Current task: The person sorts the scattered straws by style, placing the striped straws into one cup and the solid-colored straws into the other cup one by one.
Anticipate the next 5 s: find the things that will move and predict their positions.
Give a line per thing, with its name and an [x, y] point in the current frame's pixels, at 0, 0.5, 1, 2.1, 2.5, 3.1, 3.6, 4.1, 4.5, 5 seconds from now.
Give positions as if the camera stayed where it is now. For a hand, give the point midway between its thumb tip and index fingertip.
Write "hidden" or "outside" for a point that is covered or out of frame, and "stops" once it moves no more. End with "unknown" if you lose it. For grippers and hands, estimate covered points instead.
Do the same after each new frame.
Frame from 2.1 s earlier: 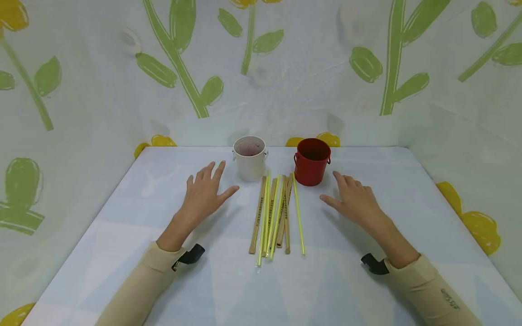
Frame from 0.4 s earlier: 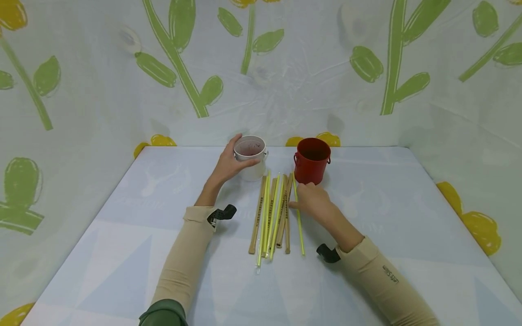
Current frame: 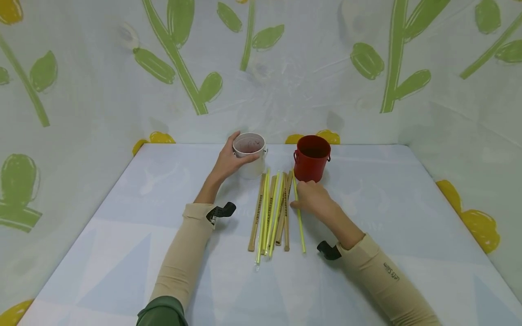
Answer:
yellow wrapped straw: [299, 212] [299, 212] [301, 212] [302, 213] [299, 209] [298, 199] [295, 189] [290, 167] [283, 141] [273, 113]
right hand: [294, 206] [294, 206] [294, 202] [294, 201] [291, 195] [290, 186] [290, 180] [287, 159] [281, 139] [272, 113]

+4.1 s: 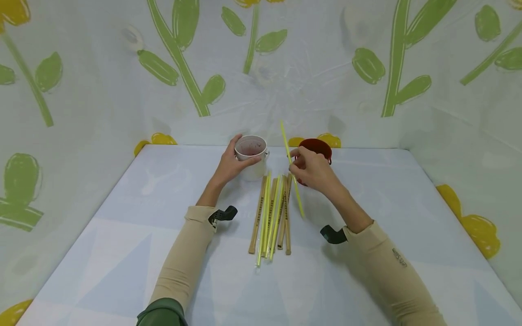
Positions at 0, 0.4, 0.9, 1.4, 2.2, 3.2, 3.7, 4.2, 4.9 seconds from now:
yellow wrapped straw: [292, 169] [286, 144] [276, 116] [270, 91] [264, 106] [251, 126] [249, 126] [245, 125] [245, 124]
right hand: [289, 162] [283, 141] [274, 115] [267, 96] [261, 110] [249, 133] [248, 136] [249, 135] [252, 137]

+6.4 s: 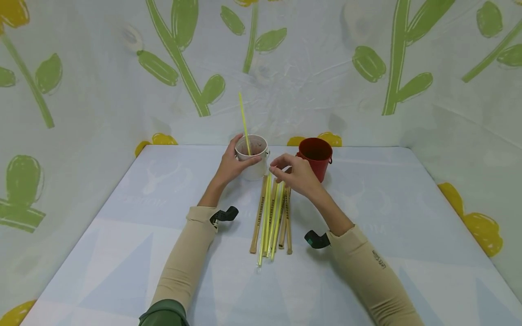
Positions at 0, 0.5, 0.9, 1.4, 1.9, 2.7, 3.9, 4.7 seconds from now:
right hand: [270, 168] [269, 178] [271, 184] [272, 187] [273, 191] [275, 204] stops

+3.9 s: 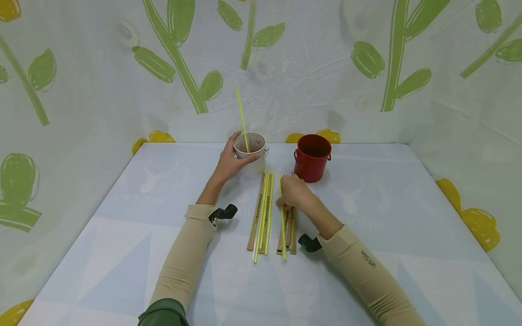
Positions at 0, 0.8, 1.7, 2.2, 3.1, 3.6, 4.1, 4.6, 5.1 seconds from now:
yellow wrapped straw: [283, 219] [281, 218] [281, 216] [279, 211] [276, 192] [274, 175] [273, 164] [272, 153] [270, 149]
right hand: [276, 199] [276, 202] [275, 199] [273, 189] [273, 171] [271, 163] [271, 156] [269, 150] [267, 148]

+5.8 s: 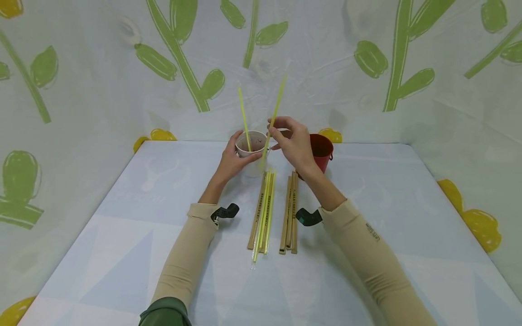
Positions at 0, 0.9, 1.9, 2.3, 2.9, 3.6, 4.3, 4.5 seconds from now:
yellow wrapped straw: [272, 122] [270, 105] [261, 115] [258, 122] [259, 124] [260, 121] stops
right hand: [266, 125] [263, 109] [256, 122] [255, 131] [256, 134] stops

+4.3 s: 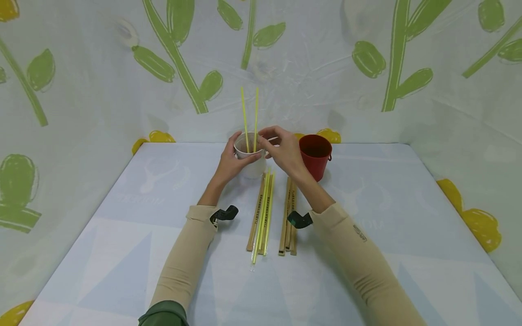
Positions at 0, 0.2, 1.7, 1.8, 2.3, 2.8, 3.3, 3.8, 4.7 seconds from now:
right hand: [257, 137] [258, 137] [268, 159] [268, 162] [269, 178] [272, 187] [271, 196] [271, 198] [272, 200]

